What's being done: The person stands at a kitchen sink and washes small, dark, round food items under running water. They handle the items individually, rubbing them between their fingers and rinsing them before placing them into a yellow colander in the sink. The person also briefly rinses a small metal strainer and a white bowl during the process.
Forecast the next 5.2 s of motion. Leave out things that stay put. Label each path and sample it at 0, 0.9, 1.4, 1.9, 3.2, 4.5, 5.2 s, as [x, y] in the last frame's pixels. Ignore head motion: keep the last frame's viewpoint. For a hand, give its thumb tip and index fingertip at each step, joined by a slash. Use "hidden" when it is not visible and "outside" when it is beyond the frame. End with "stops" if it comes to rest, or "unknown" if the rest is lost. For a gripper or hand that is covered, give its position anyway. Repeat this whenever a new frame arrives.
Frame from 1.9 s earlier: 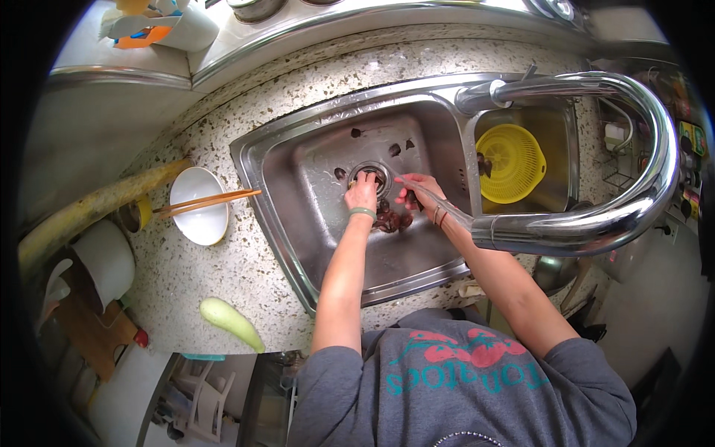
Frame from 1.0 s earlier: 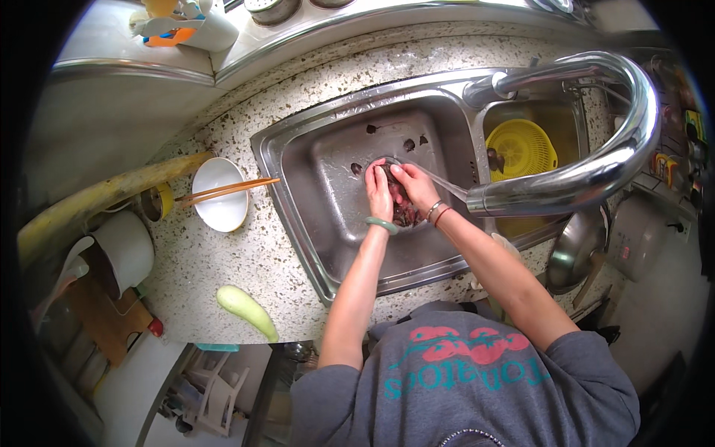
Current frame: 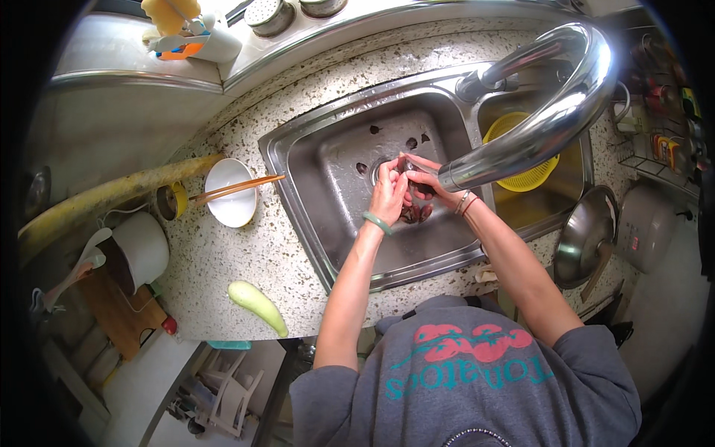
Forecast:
handful of dark reddish-brown food pieces: [408, 174] [409, 171] [407, 173] [401, 174] [392, 171] [406, 170] [405, 166]
left hand: [408, 178]/[400, 162] [401, 160]/[403, 159] [404, 161]/[408, 161] [392, 160]/[397, 162] [370, 158]/[387, 165] [399, 163]/[399, 158] [400, 165]/[402, 154]
right hand: [411, 174]/[401, 164] [411, 181]/[409, 173] [401, 166]/[405, 160] [401, 165]/[394, 176] [407, 156]/[399, 177] [400, 153]/[403, 164] [407, 143]/[399, 155]

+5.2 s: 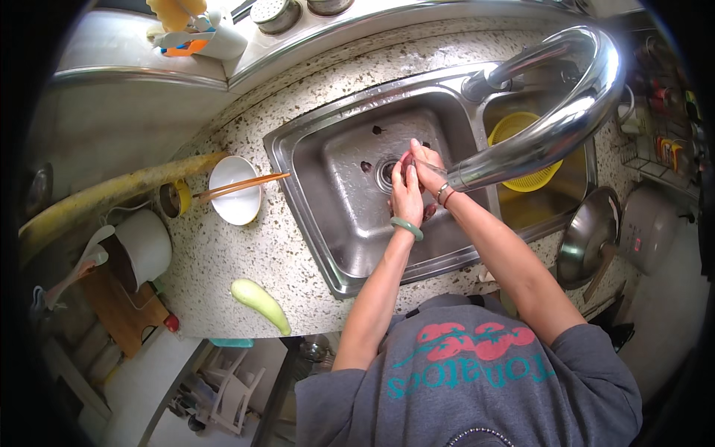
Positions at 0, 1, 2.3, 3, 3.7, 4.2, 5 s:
handful of dark reddish-brown food pieces: [409, 165] [411, 169] [406, 167] [419, 167] [510, 161] [511, 148] [511, 148]
left hand: [404, 164]/[405, 154] [399, 156]/[407, 157] [383, 136]/[411, 150] [404, 152]/[407, 140] [452, 167]/[452, 161] [394, 180]/[393, 178] [379, 184]/[379, 183]
right hand: [411, 142]/[403, 154] [414, 151]/[411, 164] [415, 147]/[402, 152] [416, 161]/[413, 147] [518, 155]/[520, 149] [453, 149]/[445, 150] [389, 180]/[396, 177]

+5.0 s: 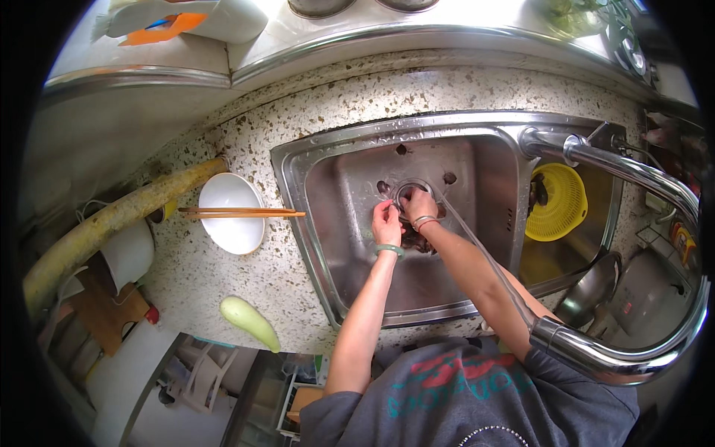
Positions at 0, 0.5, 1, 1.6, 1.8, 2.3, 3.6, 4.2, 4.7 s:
handful of dark reddish-brown food pieces: [404, 198] [413, 199] [415, 179] [422, 192] [424, 200] [428, 197] [435, 201] [428, 207] [431, 206]
left hand: [392, 204]/[392, 203] [386, 204]/[373, 187] [405, 170]/[408, 160] [414, 183]/[421, 167] [416, 200]/[419, 185] [407, 180]/[423, 186] [433, 197]/[432, 183] [419, 200]/[427, 195] [430, 203]/[435, 194]
right hand: [403, 199]/[410, 196] [409, 200]/[416, 193] [428, 188]/[425, 175] [441, 176]/[438, 189] [438, 178]/[432, 191] [440, 179]/[431, 192] [432, 184]/[427, 190] [432, 188]/[424, 197] [434, 185]/[427, 200]

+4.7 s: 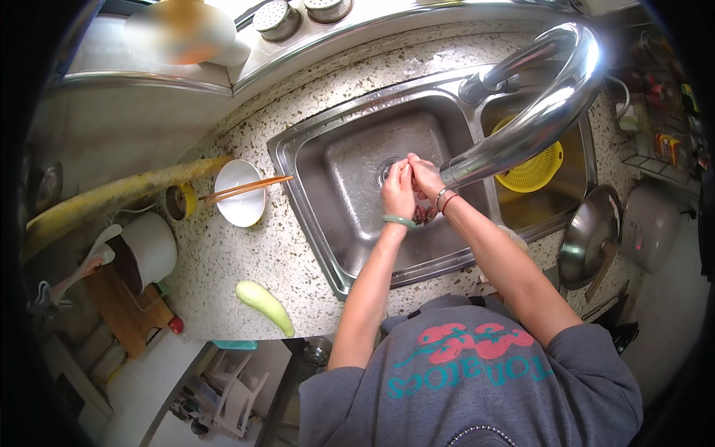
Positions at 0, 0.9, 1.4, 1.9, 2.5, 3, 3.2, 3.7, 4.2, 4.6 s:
left hand: [407, 168]/[410, 161] [399, 171]/[406, 174] [412, 154]/[412, 159] [401, 147]/[409, 158] [402, 154]/[410, 164] [384, 150]/[408, 164] [396, 153]/[409, 159] [405, 149]/[408, 159] [383, 154]/[408, 164] [414, 162]/[410, 154]
right hand: [410, 156]/[407, 170] [409, 169]/[407, 176] [418, 160]/[419, 168] [411, 160]/[409, 169] [407, 176]/[411, 184] [408, 162]/[405, 180] [410, 160]/[403, 159] [415, 160]/[416, 177] [409, 173]/[399, 166] [416, 153]/[414, 163]

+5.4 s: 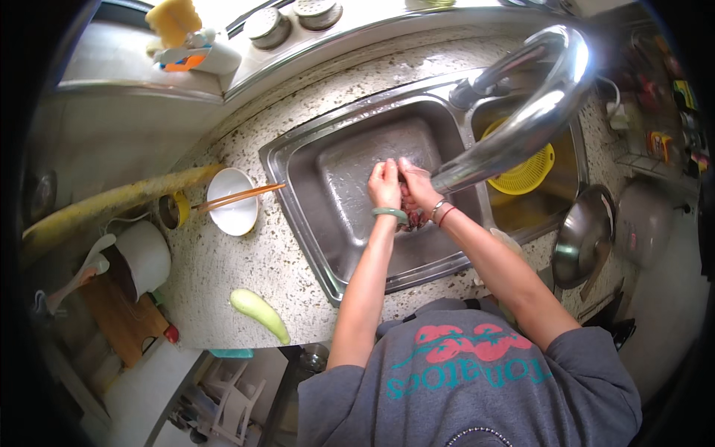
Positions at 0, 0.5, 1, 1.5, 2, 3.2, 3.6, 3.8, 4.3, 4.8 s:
handful of dark reddish-brown food pieces: [401, 179] [404, 183] [381, 166] [394, 177] hidden hidden [400, 176] [405, 182] [405, 177] [396, 180]
left hand: [390, 157]/[396, 163] [388, 157]/[397, 159] [369, 141]/[387, 149] [385, 150]/[399, 151] [382, 158]/[391, 149] [395, 160]/[401, 158] [397, 155]/[401, 154] [397, 158]/[402, 156] [395, 156]/[405, 155] [391, 163]/[401, 160]
right hand: [399, 164]/[395, 179] [402, 162]/[389, 184] [388, 150]/[377, 156] [400, 153]/[384, 159] [383, 162]/[385, 154] [395, 162]/[391, 163] [402, 157]/[394, 159] [403, 162]/[397, 160] [405, 157]/[396, 161] [392, 172]/[396, 155]

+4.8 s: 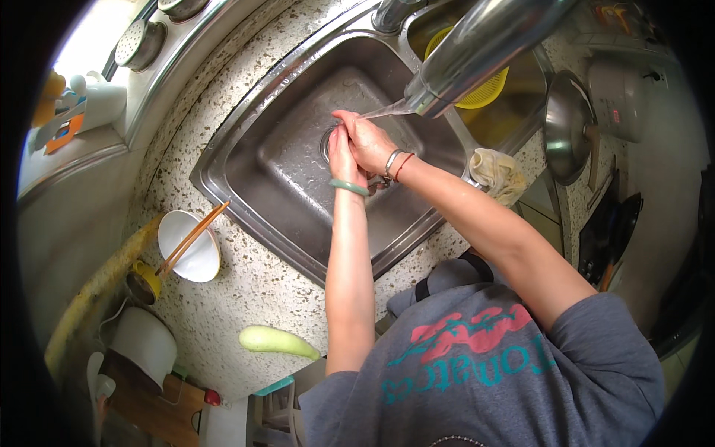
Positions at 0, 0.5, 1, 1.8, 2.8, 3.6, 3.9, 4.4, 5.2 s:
handful of dark reddish-brown food pieces: [352, 141] [381, 123] hidden hidden hidden hidden hidden hidden hidden
handful of dark reddish-brown food pieces: hidden [376, 151] [367, 154] [345, 130] [363, 138] [362, 131] [355, 132] [362, 134] [366, 142]
left hand: [339, 125]/[349, 117] [351, 120]/[351, 112] [367, 157]/[360, 149] [323, 124]/[339, 114] [333, 124]/[355, 121] [341, 124]/[358, 115] [332, 125]/[356, 118] [334, 122]/[351, 116] [359, 148]/[346, 137]
right hand: [344, 134]/[341, 114] [379, 103]/[370, 98] [466, 64]/[468, 60] [343, 137]/[338, 130] [352, 124]/[348, 128] [354, 121]/[350, 129] [355, 127]/[348, 128] [354, 127]/[351, 132] [361, 125]/[359, 118]

